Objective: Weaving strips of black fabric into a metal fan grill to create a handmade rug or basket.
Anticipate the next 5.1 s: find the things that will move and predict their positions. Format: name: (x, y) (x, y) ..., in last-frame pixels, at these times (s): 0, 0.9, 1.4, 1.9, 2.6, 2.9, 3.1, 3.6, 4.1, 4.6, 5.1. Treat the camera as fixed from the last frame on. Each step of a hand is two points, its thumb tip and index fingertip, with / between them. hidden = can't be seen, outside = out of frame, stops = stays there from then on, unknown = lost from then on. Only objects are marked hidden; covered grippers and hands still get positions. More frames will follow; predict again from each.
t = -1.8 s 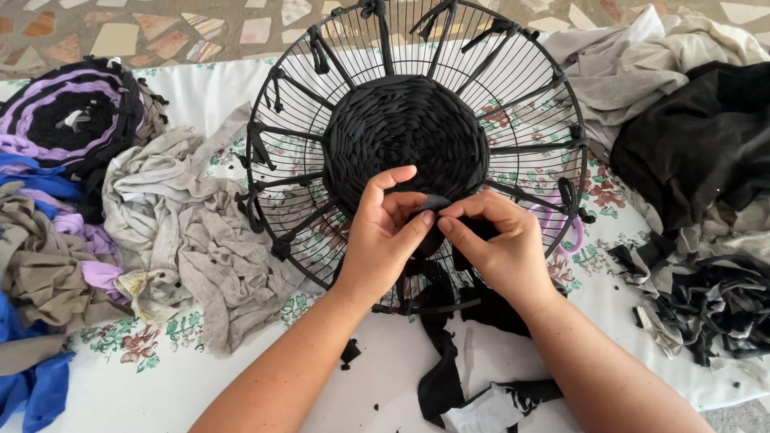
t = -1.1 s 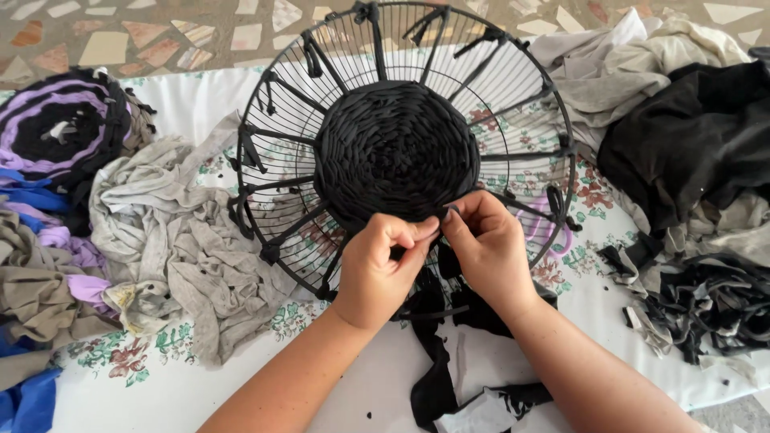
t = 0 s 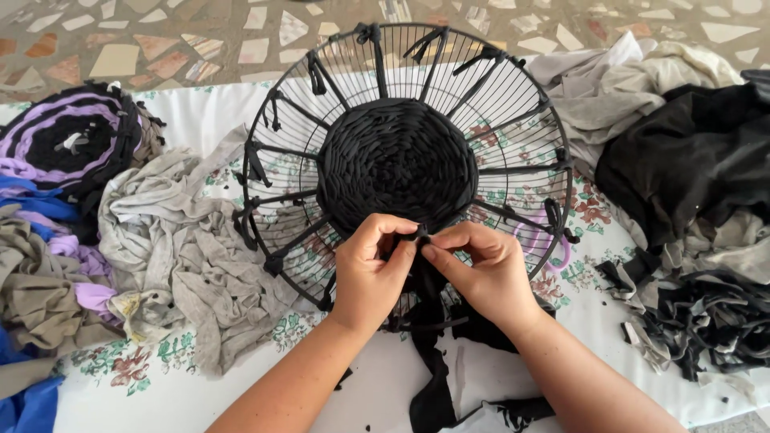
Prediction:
long black fabric strip: (423, 247) (439, 256) (451, 236) (384, 214) (386, 191) (412, 184) (430, 182) (456, 203) (440, 221) (461, 234) (449, 236)
left hand: (413, 238)/(410, 231) (428, 250)/(426, 241) (426, 248)/(429, 240) (319, 185)/(326, 178) (311, 190)/(309, 159) (333, 190)/(354, 192) (359, 201)/(373, 218) (409, 232)/(386, 214) (422, 251)/(398, 225) (414, 225)/(424, 233) (439, 241)/(414, 205)
right hand: (433, 251)/(437, 247) (512, 195)/(501, 191) (529, 187)/(525, 187) (480, 235)/(471, 203) (418, 417)/(412, 360) (521, 305)/(542, 295) (611, 226)/(588, 198) (500, 196)/(505, 188) (491, 225)/(466, 188) (486, 215)/(482, 214) (448, 258)/(461, 255)

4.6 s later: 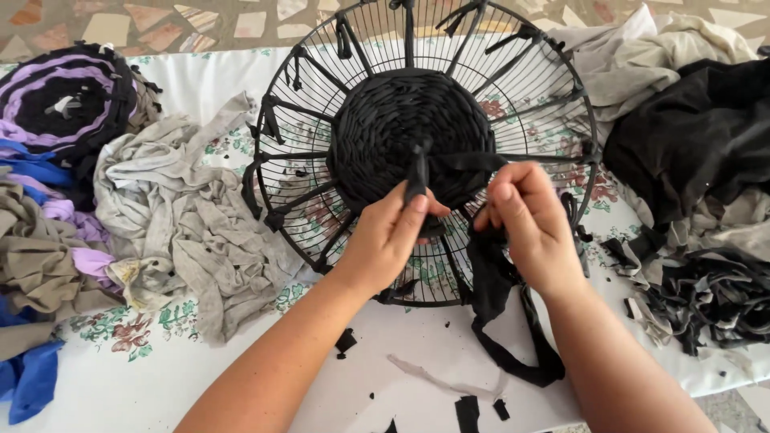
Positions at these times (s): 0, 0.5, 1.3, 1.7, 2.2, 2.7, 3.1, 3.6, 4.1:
long black fabric strip: (472, 210) (461, 212) (448, 177) (446, 200) (451, 203) (464, 205) (454, 209) (438, 222) (446, 225)
left hand: (425, 201)/(434, 210) (451, 215)/(427, 179) (415, 189)/(408, 189) (431, 204)/(432, 198) (436, 218)/(446, 204) (442, 219)/(451, 200) (438, 218)/(441, 195) (426, 211)/(430, 203) (434, 220)/(435, 211)
right hand: (498, 191)/(494, 191) (457, 234)/(471, 232) (477, 211)/(477, 177) (457, 217)/(457, 216) (452, 215)/(466, 200) (464, 204)/(474, 214) (459, 207)/(465, 202) (450, 230)/(451, 227) (462, 219)/(462, 212)

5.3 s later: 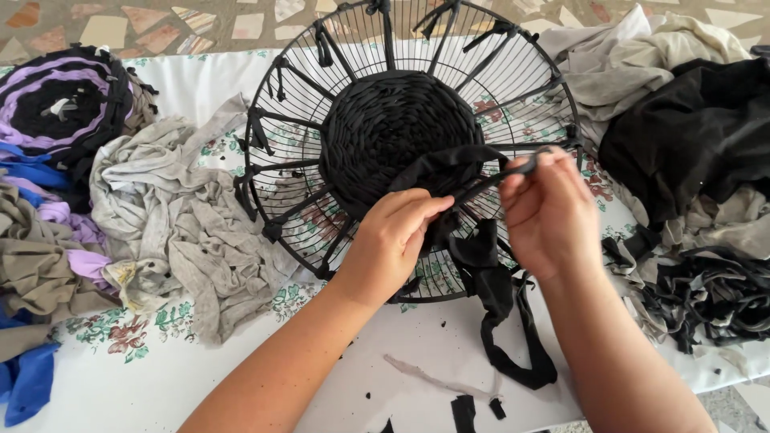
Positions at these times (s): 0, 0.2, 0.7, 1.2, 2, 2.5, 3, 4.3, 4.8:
long black fabric strip: (469, 200) (473, 197) (449, 219) (467, 201) (443, 233) (454, 184) (453, 194) (444, 216) (450, 192)
left hand: (432, 216)/(444, 198) (430, 209)/(439, 202) (434, 219)/(440, 203) (436, 215)/(438, 212) (434, 214)/(435, 200) (423, 201)/(424, 199) (418, 201)/(421, 198) (429, 205)/(429, 202) (414, 193)/(413, 193)
right hand: (545, 157)/(544, 158) (578, 143)/(578, 149) (454, 220)/(453, 204) (518, 172)/(510, 176) (460, 208)/(456, 203) (550, 149)/(546, 143) (530, 163)/(531, 167) (468, 209)/(456, 175) (528, 158)/(519, 156)

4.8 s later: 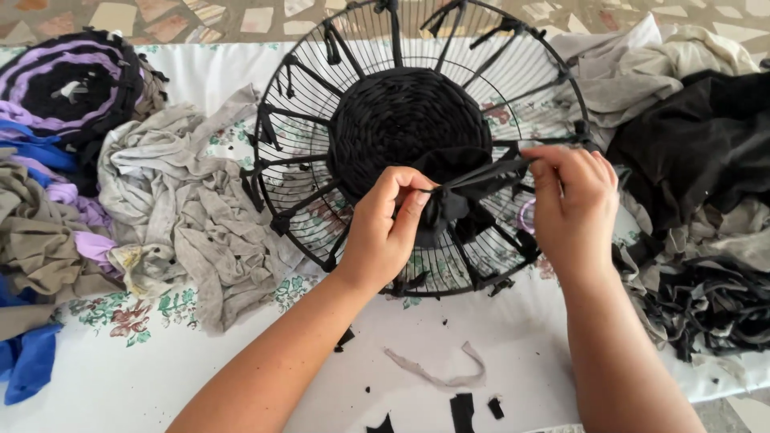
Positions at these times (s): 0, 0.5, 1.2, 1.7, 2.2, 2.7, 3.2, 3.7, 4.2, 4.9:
long black fabric strip: (460, 192) (444, 187) (453, 198) (458, 228) (422, 223) (444, 232) (460, 215) (459, 230) (472, 195) (472, 198)
left hand: (424, 192)/(423, 192) (394, 178)/(396, 171) (335, 156)/(339, 152) (322, 156)/(324, 154) (412, 197)/(418, 194) (437, 212)/(433, 207) (440, 212)/(440, 209) (446, 216)/(446, 214) (430, 204)/(429, 200) (437, 208)/(435, 206)
right hand: (539, 162)/(530, 160) (471, 232)/(477, 209) (600, 144)/(594, 134) (619, 126)/(658, 114) (462, 223)/(480, 160) (459, 220)/(454, 207) (495, 195)/(497, 189) (468, 220)/(467, 215) (616, 138)/(608, 141) (613, 139)/(597, 142)

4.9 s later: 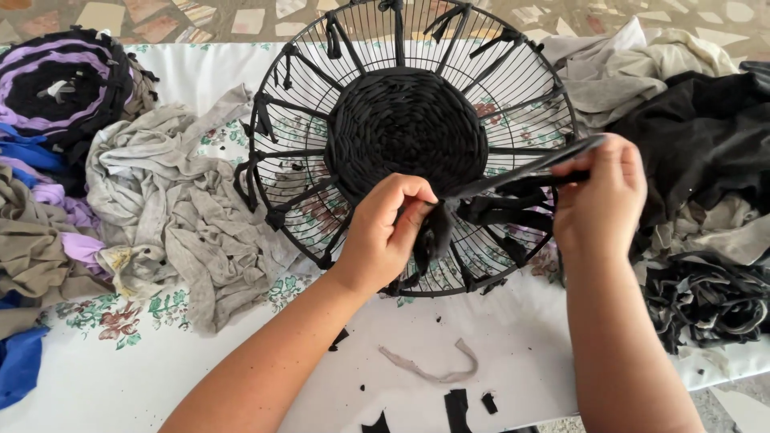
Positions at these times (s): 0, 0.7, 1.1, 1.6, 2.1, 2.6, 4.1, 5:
long black fabric strip: (467, 195) (449, 217) (480, 191) (450, 214) (476, 188) (470, 206) (478, 191) (454, 210)
left hand: (433, 205)/(431, 202) (435, 207)/(437, 203) (428, 204)/(429, 203) (437, 209)/(438, 203) (438, 208)/(439, 173) (455, 224)/(459, 190) (442, 214)/(449, 201) (445, 216)/(433, 209)
right hand: (603, 138)/(588, 141) (465, 209)/(453, 204) (619, 133)/(602, 141) (463, 207)/(454, 196) (520, 167)/(519, 169) (484, 197)/(471, 192) (521, 165)/(515, 175) (459, 223)/(476, 207)

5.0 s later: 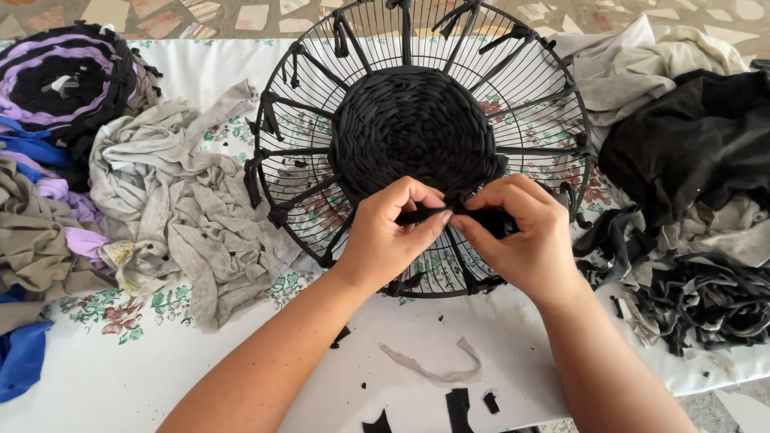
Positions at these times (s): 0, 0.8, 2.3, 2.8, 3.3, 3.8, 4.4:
long black fabric strip: (455, 209) (443, 192) (487, 201) (461, 211) (454, 237) (432, 261) (464, 219)
left hand: (446, 215)/(434, 208) (400, 174)/(392, 170) (429, 218)/(440, 209) (426, 203)/(429, 185) (407, 173)/(406, 172) (406, 174)/(406, 168) (426, 203)/(409, 204)
right hand: (460, 222)/(477, 206) (477, 208)/(473, 205) (562, 177)/(553, 180) (498, 189)/(488, 166) (421, 306)/(459, 306) (458, 303)/(450, 302) (496, 266)/(475, 215)

